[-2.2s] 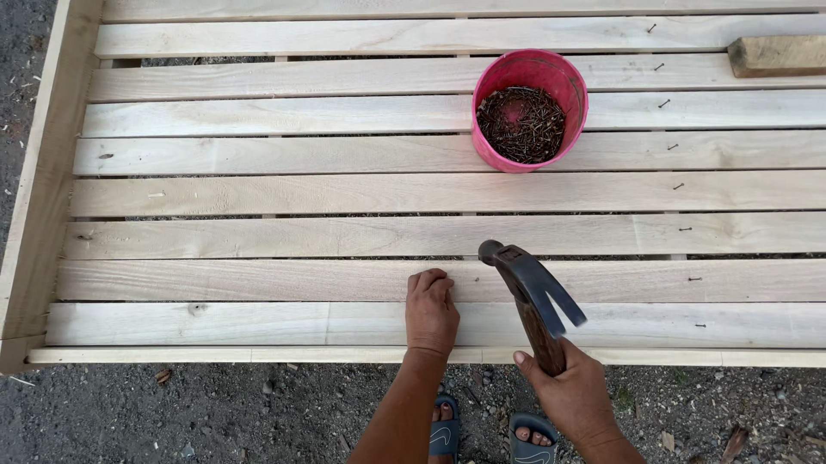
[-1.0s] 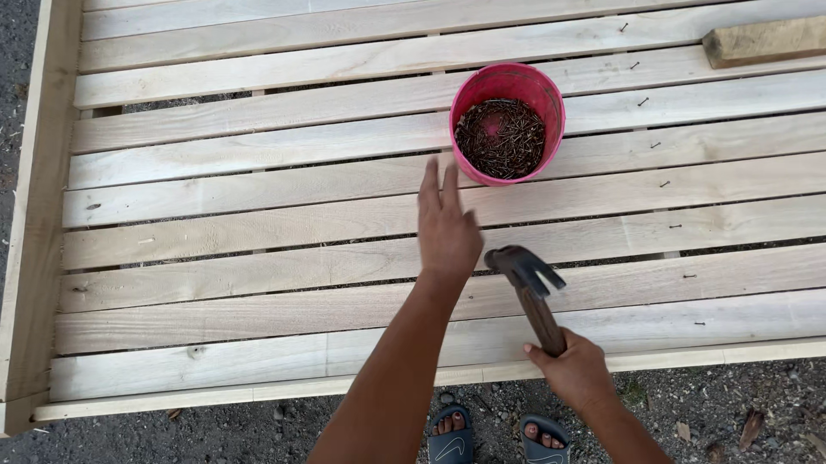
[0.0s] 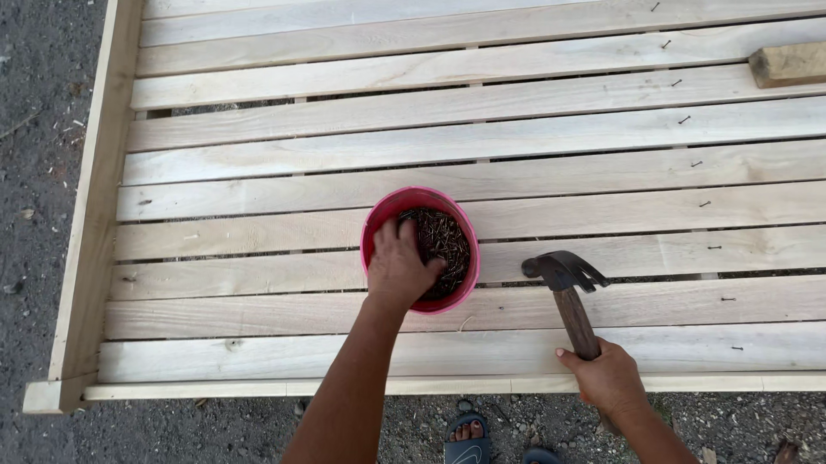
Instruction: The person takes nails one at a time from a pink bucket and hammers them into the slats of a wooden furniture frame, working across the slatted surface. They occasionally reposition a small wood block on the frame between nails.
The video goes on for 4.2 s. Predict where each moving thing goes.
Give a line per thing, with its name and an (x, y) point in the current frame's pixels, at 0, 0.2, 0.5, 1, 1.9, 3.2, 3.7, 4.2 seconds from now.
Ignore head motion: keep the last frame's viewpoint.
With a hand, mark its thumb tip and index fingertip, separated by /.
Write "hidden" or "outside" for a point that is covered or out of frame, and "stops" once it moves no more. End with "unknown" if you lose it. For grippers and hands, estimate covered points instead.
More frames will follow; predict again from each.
claw hammer with wooden handle: (570, 307) (571, 303) (565, 298) (566, 296) (561, 328) (559, 345) (558, 353) (558, 359)
left hand: (440, 263)/(409, 219) (428, 276)/(419, 243) (412, 273)/(413, 264) (409, 260)/(406, 257) (419, 268)/(414, 239) (495, 312)/(497, 307) (498, 323)/(498, 321) (497, 325)/(496, 324)
right hand: (557, 352)/(573, 368) (557, 349)/(576, 366) (552, 343)/(570, 358) (551, 345)/(572, 361) (550, 376)/(568, 377) (555, 401)/(572, 407) (553, 407)/(573, 413) (551, 412)/(568, 416)

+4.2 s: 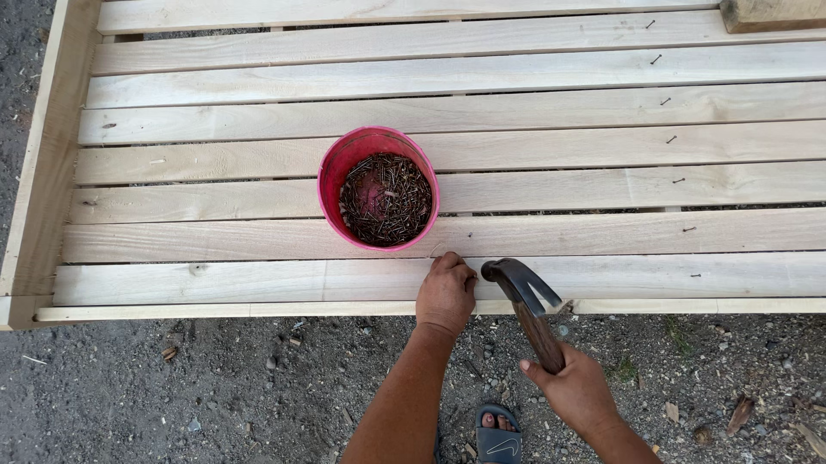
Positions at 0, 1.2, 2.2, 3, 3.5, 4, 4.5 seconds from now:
claw hammer with wooden handle: (530, 313) (530, 313) (538, 285) (546, 250) (551, 243) (542, 246) (530, 246)
pink bucket of nails: (378, 188) (378, 188) (361, 177) (327, 158) stops
left hand: (472, 280)/(472, 279) (453, 269)/(456, 265) (411, 203)/(362, 143) (368, 178)/(373, 175) (391, 203)/(374, 171) (369, 192)/(370, 185) (354, 182)/(352, 189)
right hand: (521, 363)/(538, 368) (515, 358)/(531, 362) (521, 333)/(536, 343) (528, 295)/(544, 308) (533, 286)/(551, 302) (525, 291)/(540, 304) (514, 291)/(530, 307)

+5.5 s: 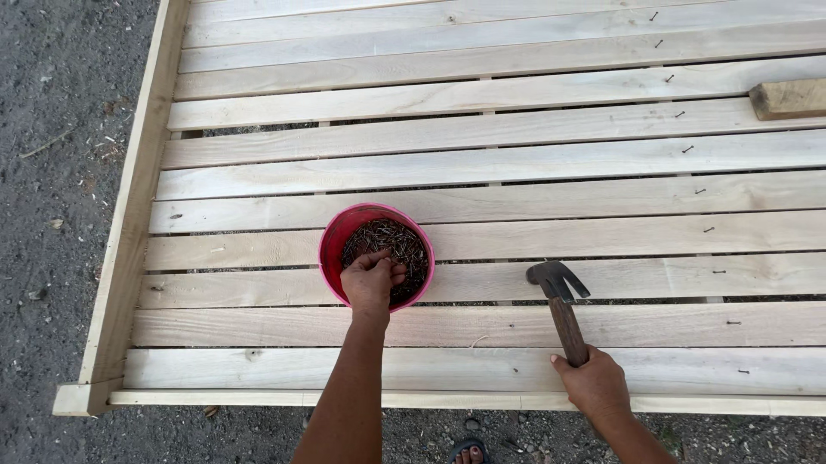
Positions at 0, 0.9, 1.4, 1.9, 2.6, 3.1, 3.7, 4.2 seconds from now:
claw hammer with wooden handle: (564, 316) (562, 320) (556, 321) (561, 324) (560, 312) (548, 320) (551, 311) (570, 323)
small metal nail: (391, 263) (492, 280) (494, 279) (498, 282) (488, 284) (489, 284) (505, 283) (505, 283)
left hand: (388, 257)/(390, 253) (491, 279)/(491, 278) (490, 277)/(490, 275) (497, 285)/(497, 284) (483, 290)/(484, 287) (483, 287)/(485, 286) (454, 246)/(457, 244) (408, 262)/(400, 249)
right hand: (551, 356)/(566, 372) (547, 365)/(562, 380) (550, 369)/(569, 376) (553, 369)/(571, 385) (547, 361)/(564, 371) (542, 364)/(558, 374) (542, 359)/(556, 364) (574, 370)/(589, 372)

